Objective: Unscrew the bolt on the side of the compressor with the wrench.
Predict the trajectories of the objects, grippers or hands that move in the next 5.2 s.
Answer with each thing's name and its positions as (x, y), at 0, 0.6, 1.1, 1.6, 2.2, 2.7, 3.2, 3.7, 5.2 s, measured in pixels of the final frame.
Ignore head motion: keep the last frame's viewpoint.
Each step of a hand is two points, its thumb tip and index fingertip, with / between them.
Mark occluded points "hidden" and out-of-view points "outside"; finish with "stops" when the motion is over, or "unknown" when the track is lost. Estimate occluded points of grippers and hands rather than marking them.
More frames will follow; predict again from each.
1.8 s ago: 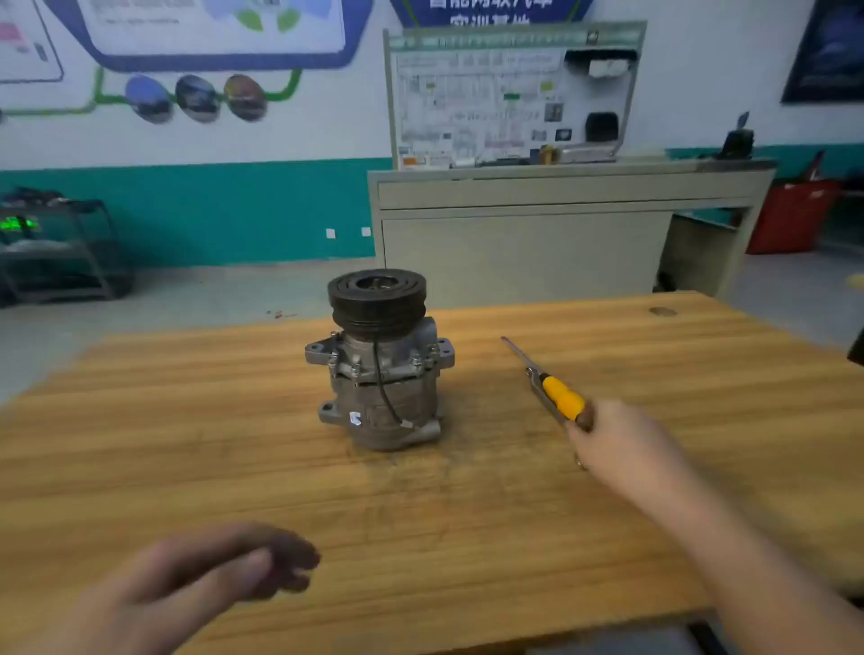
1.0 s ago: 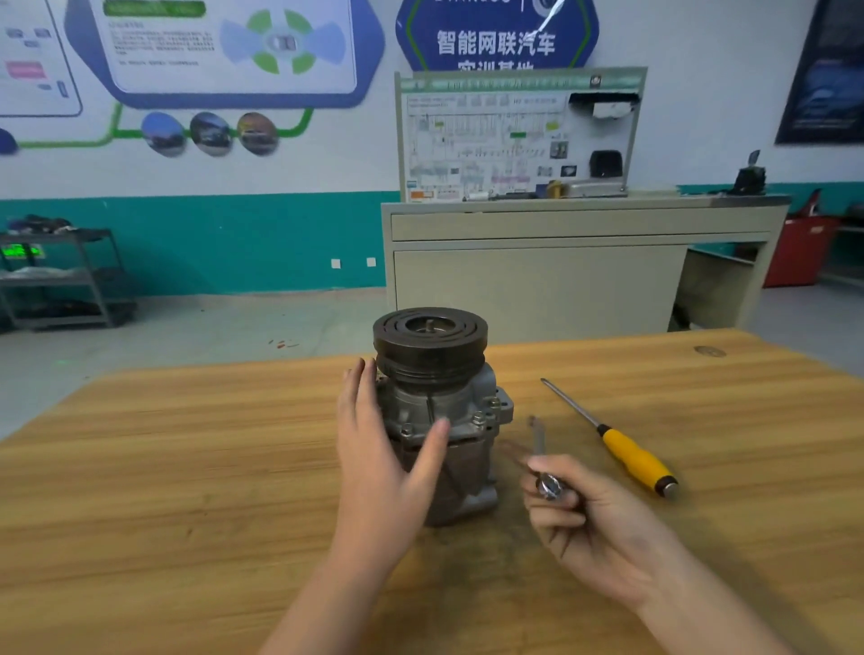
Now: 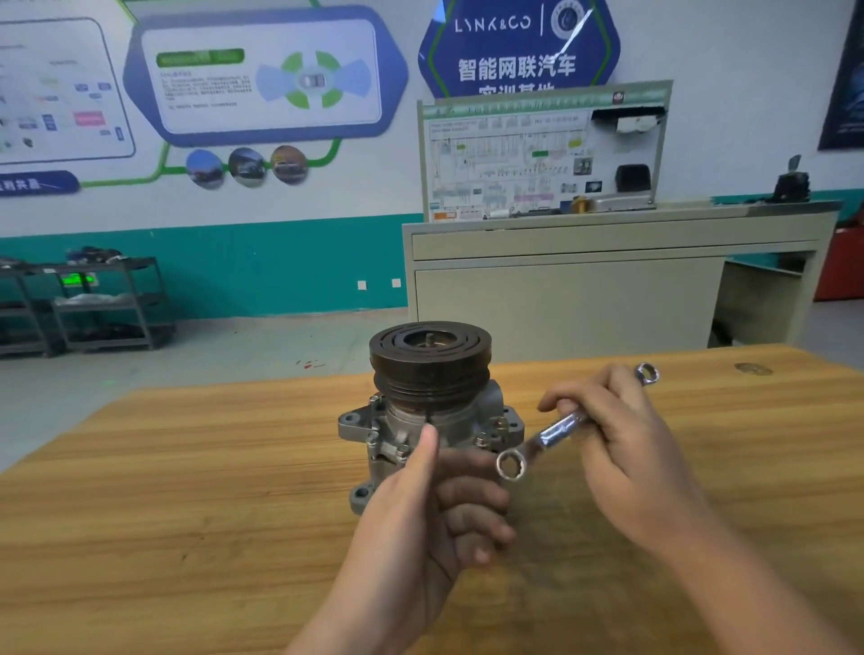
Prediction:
silver offset ring wrench: (578, 419) (535, 389) (661, 403) (585, 459) (554, 388) (640, 394) (605, 447) (634, 401) (639, 370)
left hand: (442, 429)/(506, 472) (450, 444)/(462, 439) (412, 430)/(396, 414) (467, 449)/(351, 375) (443, 438)/(391, 382) (439, 448)/(364, 378) (458, 464)/(348, 383) (450, 440)/(351, 370) (431, 451)/(361, 389)
right hand: (570, 401)/(536, 397) (584, 393)/(591, 372) (595, 377)/(566, 398) (506, 422)/(493, 428) (537, 375)/(536, 369) (589, 369)/(574, 381) (533, 409)/(519, 408) (600, 370)/(570, 382) (605, 354)/(592, 359)

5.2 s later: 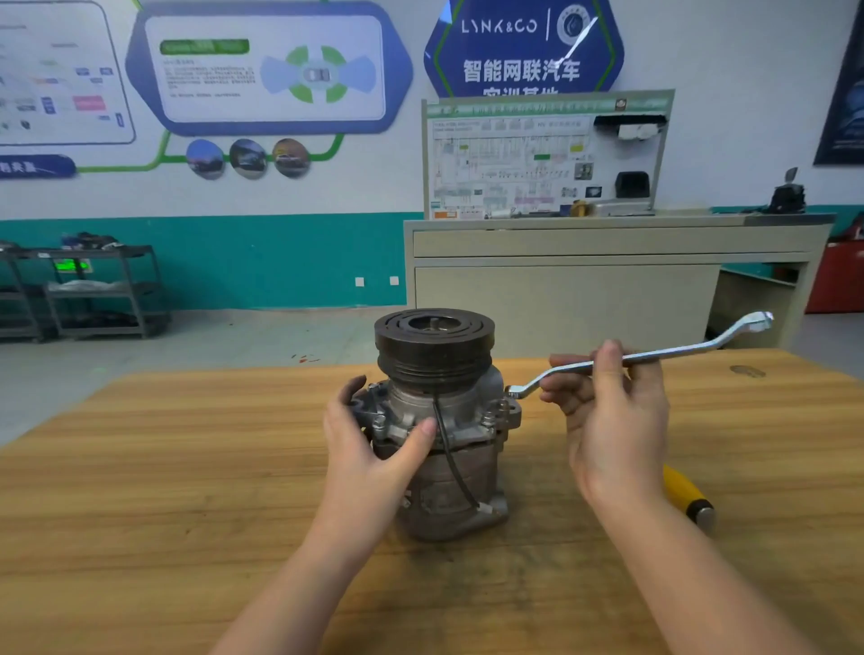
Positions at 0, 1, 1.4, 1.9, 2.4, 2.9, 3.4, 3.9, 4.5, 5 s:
silver offset ring wrench: (641, 357) (625, 363) (488, 496) (601, 368) (454, 509) (611, 365) (579, 503) (638, 365) (556, 435) (564, 385)
right hand: (608, 341)/(596, 345) (600, 349)/(590, 351) (463, 435)/(470, 429) (584, 347)/(571, 351) (454, 440)/(453, 427) (590, 347)/(578, 352) (503, 424)/(493, 425) (605, 344)/(597, 352) (479, 410)/(487, 402) (562, 366)/(553, 374)

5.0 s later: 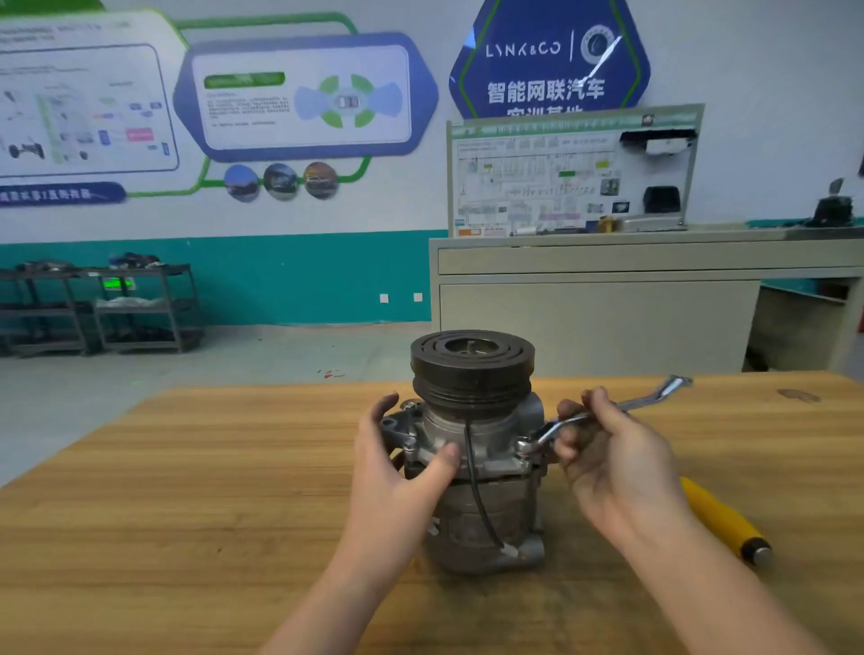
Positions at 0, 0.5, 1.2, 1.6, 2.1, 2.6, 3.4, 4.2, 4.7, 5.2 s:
silver offset ring wrench: (603, 412) (680, 408) (638, 404) (643, 475) (648, 427) (673, 406) (703, 387) (663, 405) (602, 493) (612, 494)
left hand: (463, 443)/(408, 388) (404, 421)/(403, 395) (473, 455)/(408, 390) stops
right hand: (601, 391)/(592, 400) (601, 391)/(577, 403) (631, 384)/(615, 383) (554, 434)/(545, 424) (627, 399)/(612, 406) (625, 391)/(608, 402) (676, 356)/(657, 367) (633, 376)/(627, 377) (504, 453)/(527, 448) (510, 457)/(521, 452)

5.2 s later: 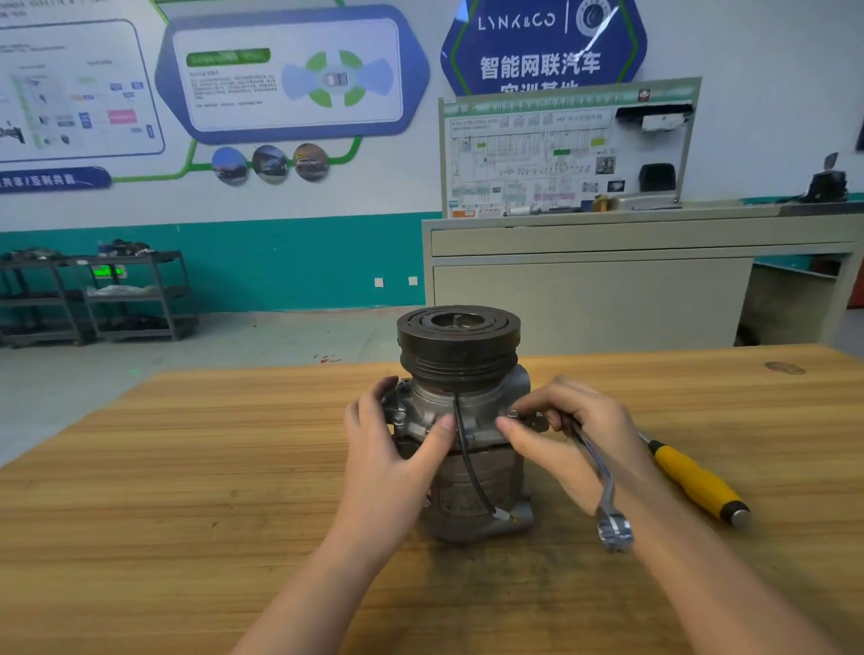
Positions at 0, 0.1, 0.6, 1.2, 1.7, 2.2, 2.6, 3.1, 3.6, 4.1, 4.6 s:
silver offset ring wrench: (594, 459) (605, 460) (694, 429) (681, 417) (585, 372) (651, 374) (562, 416) (612, 377) (674, 376) (648, 401) (662, 395)
left hand: (452, 424)/(399, 366) (451, 424)/(400, 366) (431, 408)/(392, 358) (463, 432)/(389, 356) (453, 413)/(389, 354) (453, 408)/(375, 370) (463, 418)/(386, 370) (437, 411)/(378, 353) (433, 410)/(377, 363) (331, 391)/(347, 382) (326, 426)/(345, 408)
right hand: (496, 427)/(506, 422) (503, 426)/(493, 417) (578, 354)/(583, 365) (594, 333)/(554, 378) (552, 344)/(547, 358) (570, 357)/(560, 371) (517, 395)/(518, 396) (618, 360)/(600, 362) (612, 359)/(582, 368) (587, 374)/(557, 380) (623, 364)/(602, 375)

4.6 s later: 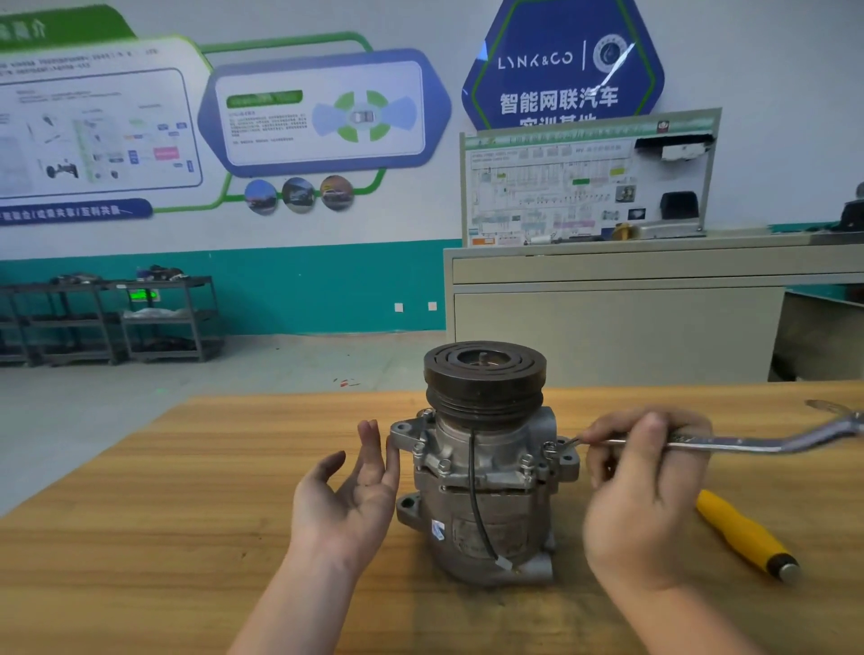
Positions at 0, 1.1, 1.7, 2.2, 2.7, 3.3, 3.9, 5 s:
silver offset ring wrench: (702, 443) (532, 509) (713, 395) (636, 484) (707, 391) (719, 438) (713, 416) (705, 401)
left hand: (355, 459)/(373, 441) (475, 461)/(422, 402) (501, 478)/(414, 395) (499, 473)/(426, 407) (497, 470)/(426, 406) (496, 471)/(428, 405) (496, 454)/(421, 402) (497, 475)/(409, 392)
right hand: (659, 408)/(638, 419) (526, 458)/(523, 461) (675, 376)/(654, 386) (585, 439)/(565, 445) (669, 370)/(651, 380) (660, 396)/(633, 407) (637, 400)/(608, 405) (665, 385)/(657, 394)

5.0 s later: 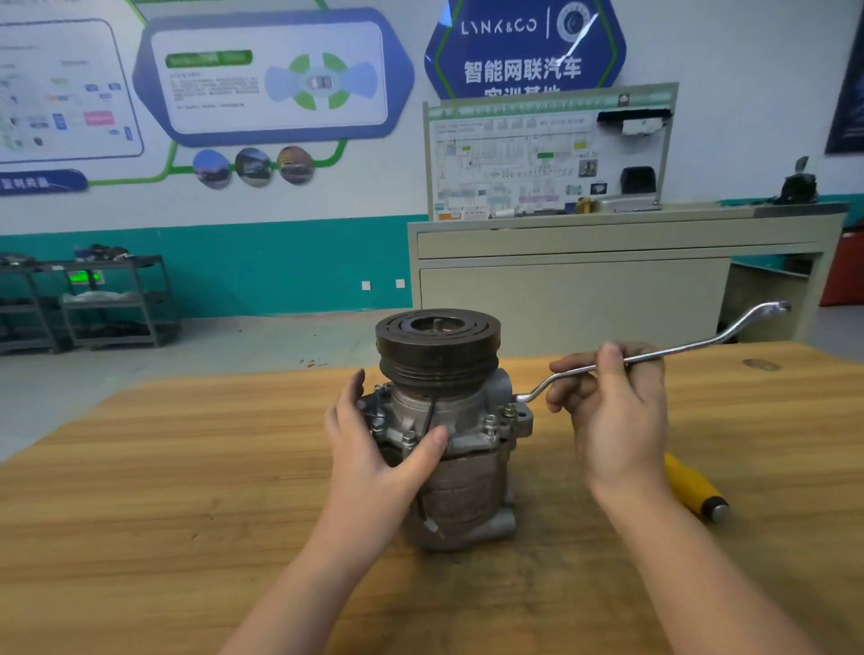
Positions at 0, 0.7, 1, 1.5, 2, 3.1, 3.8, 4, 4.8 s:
silver offset ring wrench: (648, 357) (674, 392) (627, 417) (648, 358) (575, 458) (581, 426) (585, 458) (676, 394) (635, 399)
left hand: (447, 437)/(362, 360) (446, 436)/(367, 362) (447, 437)/(369, 358) (447, 430)/(372, 364) (456, 428)/(372, 397) (456, 429)/(383, 389) (454, 430)/(380, 386) (455, 431)/(381, 387) (455, 425)/(373, 384)
right hand: (612, 343)/(604, 352) (606, 365)/(589, 366) (558, 381)/(532, 384) (627, 331)/(605, 341) (512, 404)/(497, 406) (479, 420)/(488, 417) (494, 412)/(482, 405) (582, 333)/(564, 348) (519, 343)/(537, 401)

